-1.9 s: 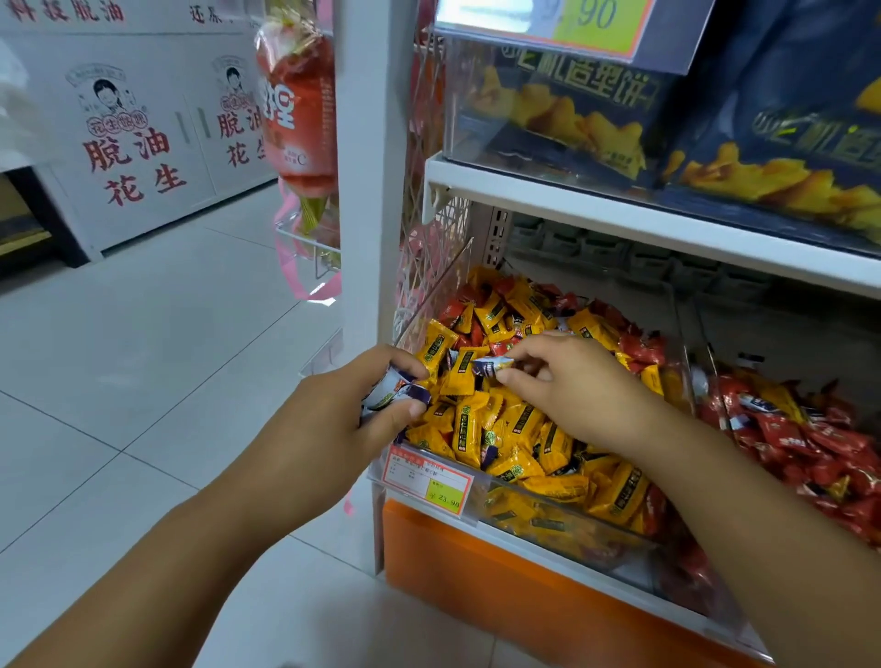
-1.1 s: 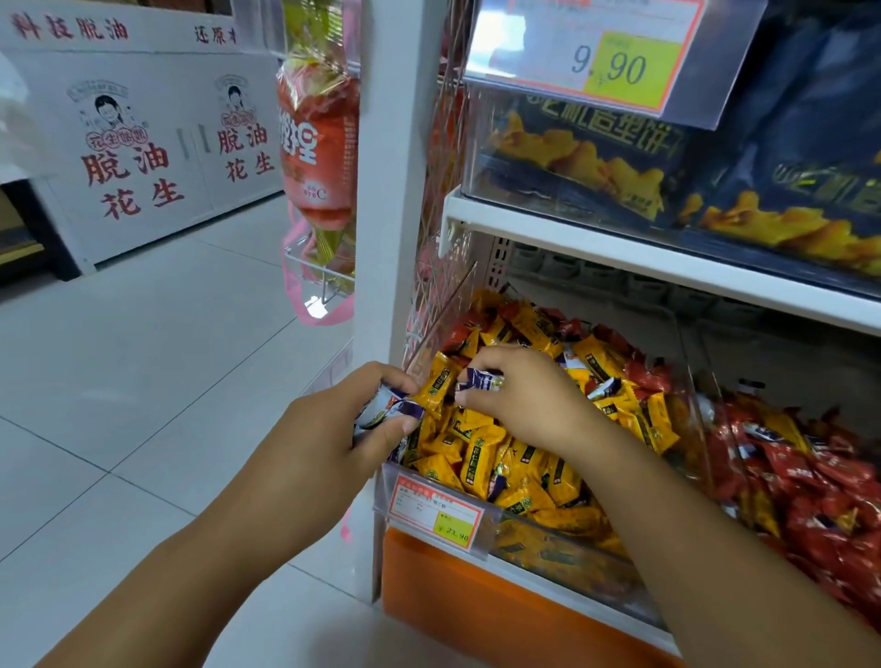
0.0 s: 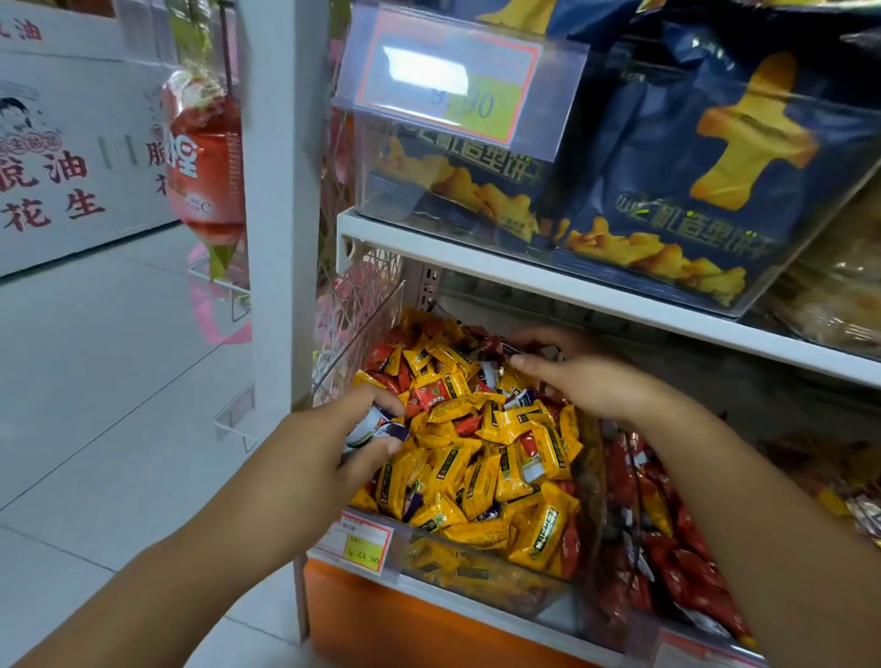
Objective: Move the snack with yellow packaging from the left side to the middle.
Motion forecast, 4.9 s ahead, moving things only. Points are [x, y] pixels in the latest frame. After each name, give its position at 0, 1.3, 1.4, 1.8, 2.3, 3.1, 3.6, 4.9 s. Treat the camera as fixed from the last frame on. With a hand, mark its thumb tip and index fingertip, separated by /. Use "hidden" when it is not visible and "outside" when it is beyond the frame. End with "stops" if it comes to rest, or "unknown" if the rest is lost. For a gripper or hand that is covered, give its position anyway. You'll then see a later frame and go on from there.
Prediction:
bunch of white and purple snack packets: [372, 430] [382, 437] [384, 438] [387, 434] [385, 436] [376, 433] [371, 430] [609, 468]
bunch of white and purple snack packets: [509, 353] [513, 402] [514, 404] [518, 369] [492, 366] [510, 338] [458, 355] [682, 435]
left hand: [403, 441]/[408, 421] [409, 445]/[418, 428] [412, 446]/[421, 429] [414, 444]/[422, 427] [411, 446]/[419, 426] [403, 444]/[412, 423] [397, 436]/[404, 418] [635, 480]/[649, 466]
right hand: [509, 355]/[499, 339] [505, 407]/[499, 388] [506, 408]/[497, 393] [510, 372]/[507, 376] [485, 374]/[476, 355] [493, 337]/[493, 316] [437, 364]/[447, 342] [676, 449]/[664, 413]

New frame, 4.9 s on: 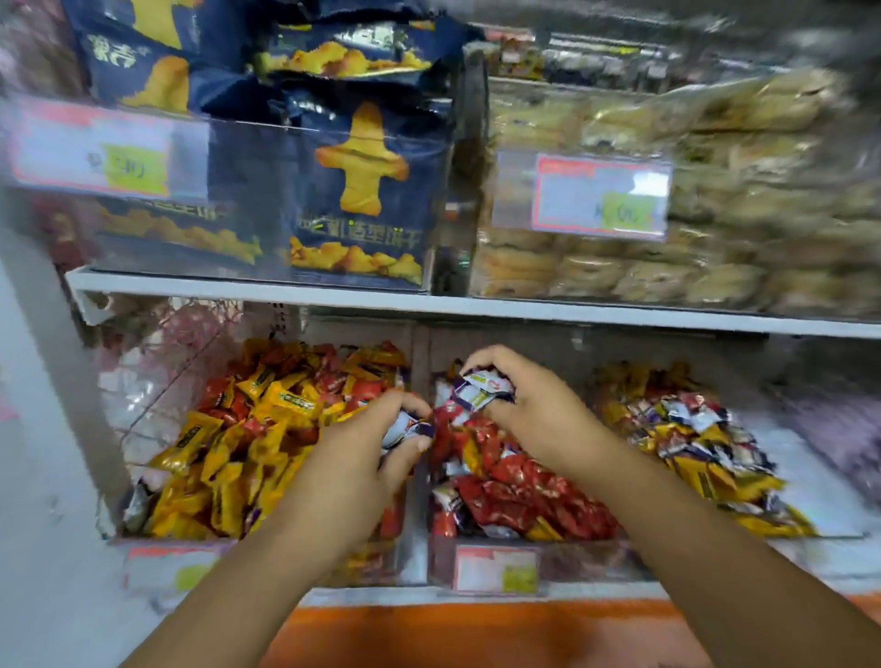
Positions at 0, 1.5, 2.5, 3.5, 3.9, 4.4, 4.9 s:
red snack packet: hidden hidden [273, 420] [233, 416] [222, 421] [205, 442] [168, 462]
bunch of red snack packets: hidden hidden hidden [358, 381] [359, 358] [354, 377] [271, 368]
left hand: [430, 434]/[434, 420] [297, 465]/[314, 423] [261, 413]/[271, 382] [228, 417]/[240, 387] [219, 423]/[234, 393] [218, 442]/[226, 413] [177, 464]/[185, 439]
right hand: [481, 402]/[462, 376] [446, 417]/[424, 401] [314, 441]/[313, 414] [345, 403]/[339, 373] [326, 376]/[334, 357] [325, 395]/[338, 393] [242, 376]/[232, 370]

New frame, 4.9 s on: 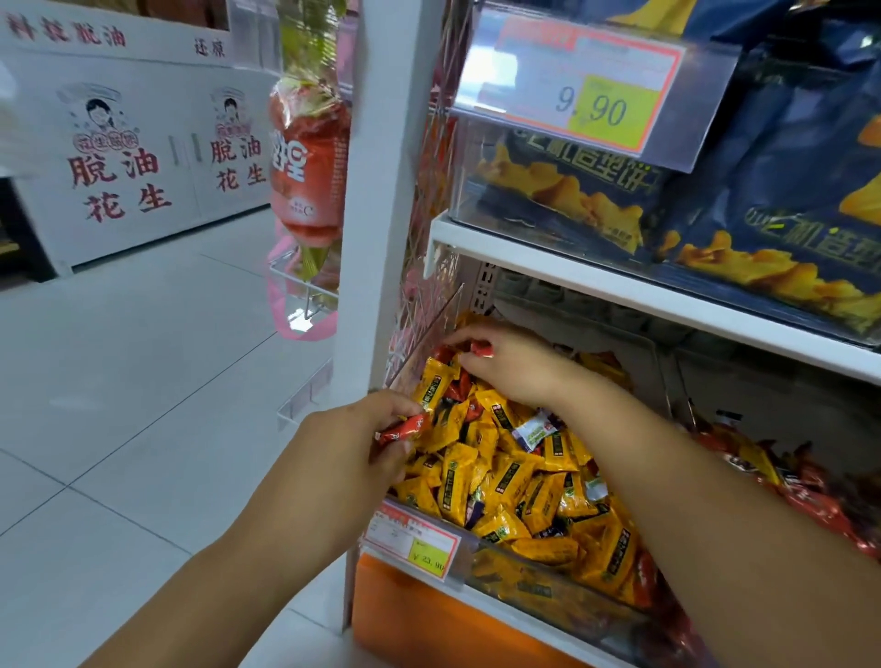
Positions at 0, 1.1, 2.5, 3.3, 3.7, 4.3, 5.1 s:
red snack packet: [402, 430] [400, 425] [410, 429] [419, 428] [422, 426] [573, 419] hidden
bunch of red snack packets: [479, 350] [503, 370] [477, 371] [512, 329] [520, 344] [739, 401] hidden
left hand: [410, 434]/[433, 415] [410, 429]/[433, 406] [419, 434]/[446, 412] [425, 434]/[454, 414] [426, 431]/[454, 412] [586, 434]/[602, 405] [593, 505]/[596, 452]
right hand: [452, 351]/[439, 340] [489, 369]/[473, 360] [444, 387]/[456, 356] [502, 333]/[494, 307] [496, 355]/[486, 345] [700, 405]/[703, 389] [821, 475]/[797, 448]

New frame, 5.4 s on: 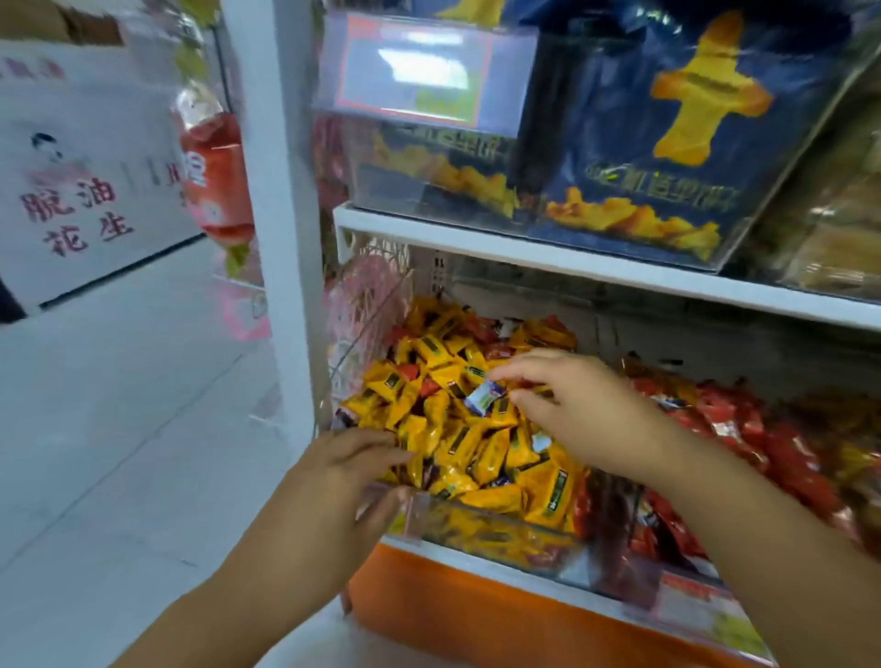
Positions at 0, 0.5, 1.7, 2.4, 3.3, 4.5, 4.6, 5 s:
white and purple snack packet: [483, 397] [493, 378] [505, 391] [405, 387] [406, 405] [341, 419] [343, 417] [360, 418]
white and purple snack packet: hidden hidden [477, 408] [399, 417] hidden hidden hidden hidden
white and purple snack packet: hidden hidden hidden [482, 470] [461, 412] hidden hidden hidden
white and purple snack packet: hidden hidden hidden hidden [413, 463] [422, 468] [414, 436] [397, 416]
left hand: [411, 495]/[424, 456] [373, 478]/[396, 443] [475, 405]/[474, 358] [395, 385]/[393, 392] [415, 403]/[419, 400] [365, 415]/[363, 414] [387, 416]/[362, 413] [409, 411]/[408, 409]
right hand: [507, 384]/[477, 367] [461, 382]/[460, 377] [478, 411]/[456, 354] [499, 478]/[458, 451] [482, 399]/[475, 410] [410, 469]/[402, 463] [419, 435]/[414, 430] [422, 426]/[404, 395]

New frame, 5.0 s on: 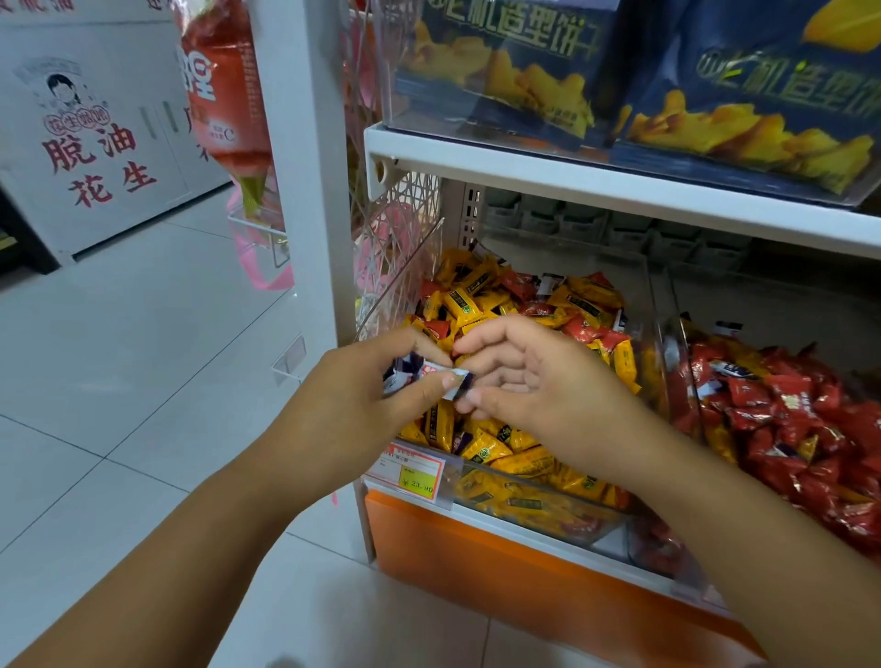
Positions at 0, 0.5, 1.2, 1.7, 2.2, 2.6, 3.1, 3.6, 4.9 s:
white and purple snack packet: [399, 377] [369, 387] [360, 388] [374, 378] hidden hidden hidden hidden hidden
white and purple snack packet: [445, 379] [389, 381] hidden hidden hidden hidden hidden hidden hidden
white and purple snack packet: hidden [462, 429] [468, 442] [474, 409] [391, 365] [335, 378] [307, 375] [314, 380] outside
white and purple snack packet: hidden hidden hidden hidden hidden hidden hidden [424, 362] outside
left hand: [458, 373]/[456, 371] [408, 377]/[426, 366] [412, 382]/[399, 383] [396, 381]/[426, 376] [413, 373]/[400, 390] [359, 379]/[379, 366] [335, 374]/[339, 374] [357, 375]/[340, 385] outside
right hand: [469, 390]/[451, 356] [473, 443]/[454, 433] [454, 449]/[433, 409] [483, 396]/[483, 408] [474, 374]/[452, 371] [428, 414]/[426, 395] [361, 390]/[372, 372] [422, 369]/[394, 341] outside

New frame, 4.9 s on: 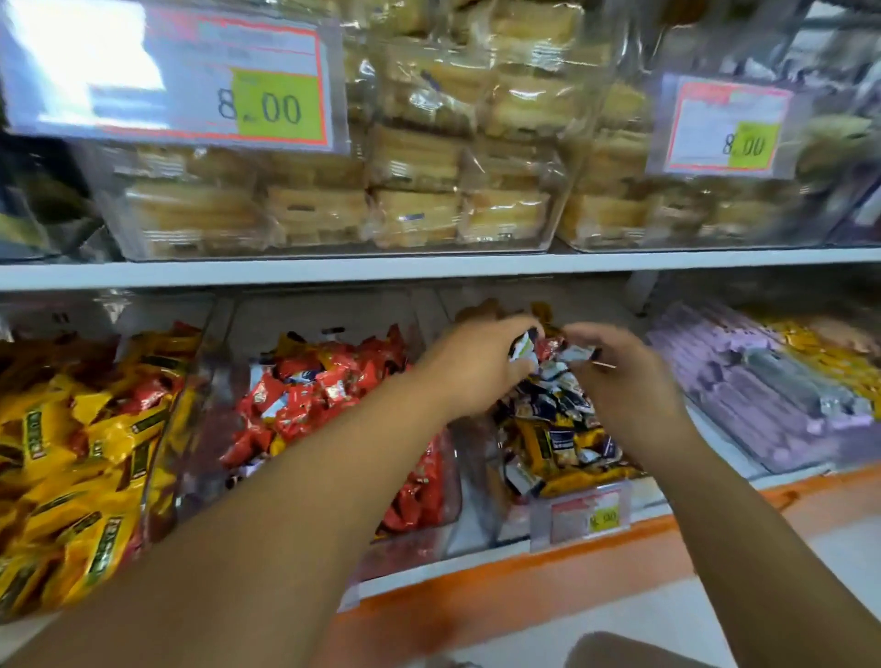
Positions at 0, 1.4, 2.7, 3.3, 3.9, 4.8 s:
left hand: [538, 361]/[544, 324] outside outside outside outside outside
right hand: [581, 361]/[559, 329] outside outside outside outside outside

